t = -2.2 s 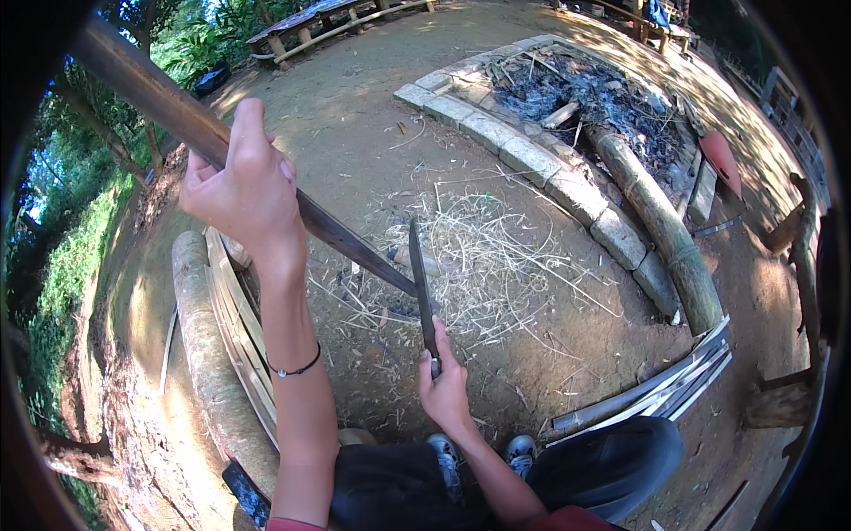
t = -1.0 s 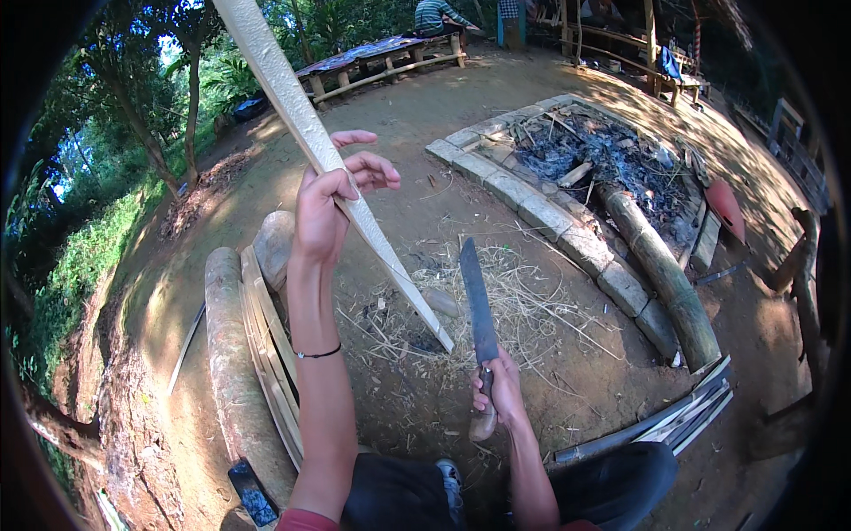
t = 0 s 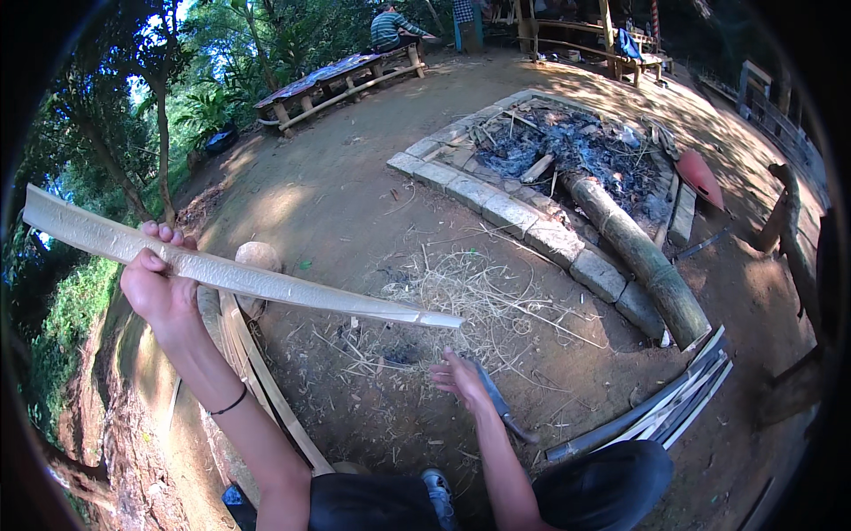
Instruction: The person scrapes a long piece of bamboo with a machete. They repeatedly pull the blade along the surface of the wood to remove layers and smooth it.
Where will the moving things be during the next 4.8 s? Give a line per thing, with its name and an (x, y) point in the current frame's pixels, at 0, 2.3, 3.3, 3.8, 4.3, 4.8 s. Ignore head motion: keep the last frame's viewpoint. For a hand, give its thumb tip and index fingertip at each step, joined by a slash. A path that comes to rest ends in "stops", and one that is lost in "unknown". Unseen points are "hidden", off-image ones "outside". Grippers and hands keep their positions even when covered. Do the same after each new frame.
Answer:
long tapered bamboo strip: (239, 277) (311, 292) (325, 236) (323, 250) stops
wooden-handled machete: (497, 401) (485, 398) (408, 309) (365, 328) (395, 341) (413, 349)
left hand: (157, 259)/(152, 230) (208, 197)/(222, 196) (286, 149)/(303, 175) (279, 159)/(297, 189) (276, 163)/(293, 198) (271, 165)/(284, 197)
right hand: (445, 354)/(443, 352) (481, 415)/(494, 401) (462, 364)/(494, 293) (405, 374)/(410, 322) (420, 385)/(424, 351) (431, 394)/(435, 362)

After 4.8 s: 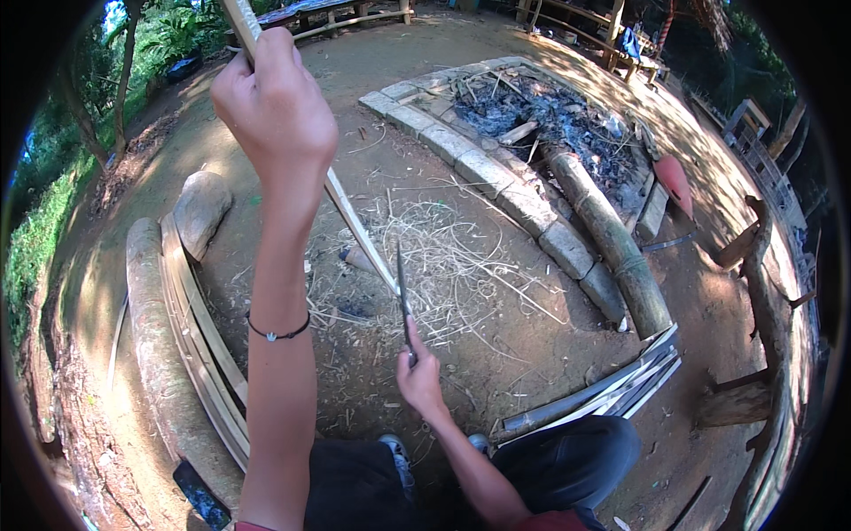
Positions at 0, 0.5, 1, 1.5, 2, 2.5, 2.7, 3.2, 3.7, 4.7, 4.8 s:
long tapered bamboo strip: (319, 166) (328, 171) (362, 163) (353, 138) (360, 149) (346, 169) (358, 177) (397, 212) (432, 207) (321, 165) (314, 155)
wooden-handled machete: (404, 305) (409, 305) (420, 312) (423, 314) (431, 336) (425, 312) (424, 308) (432, 310) (438, 336) (434, 317) (439, 309)
left hand: (280, 42)/(287, 89) (277, 29)/(291, 71) (329, 23)/(348, 71) (330, 44)/(345, 83) (336, 58)/(351, 69) (280, 87)/(318, 71) (291, 94)/(306, 79) (324, 101)/(384, 88) (393, 97)/(421, 84) (290, 72)/(300, 112) (284, 64)/(298, 103)
right hand: (407, 354)/(414, 319) (415, 346)/(422, 317) (423, 348)/(430, 322) (424, 351)/(430, 323) (426, 364)/(429, 341) (433, 330)/(432, 307) (430, 332)/(432, 307) (427, 356)/(440, 317) (434, 354)/(448, 325) (449, 341)/(439, 310) (453, 344)/(445, 308)

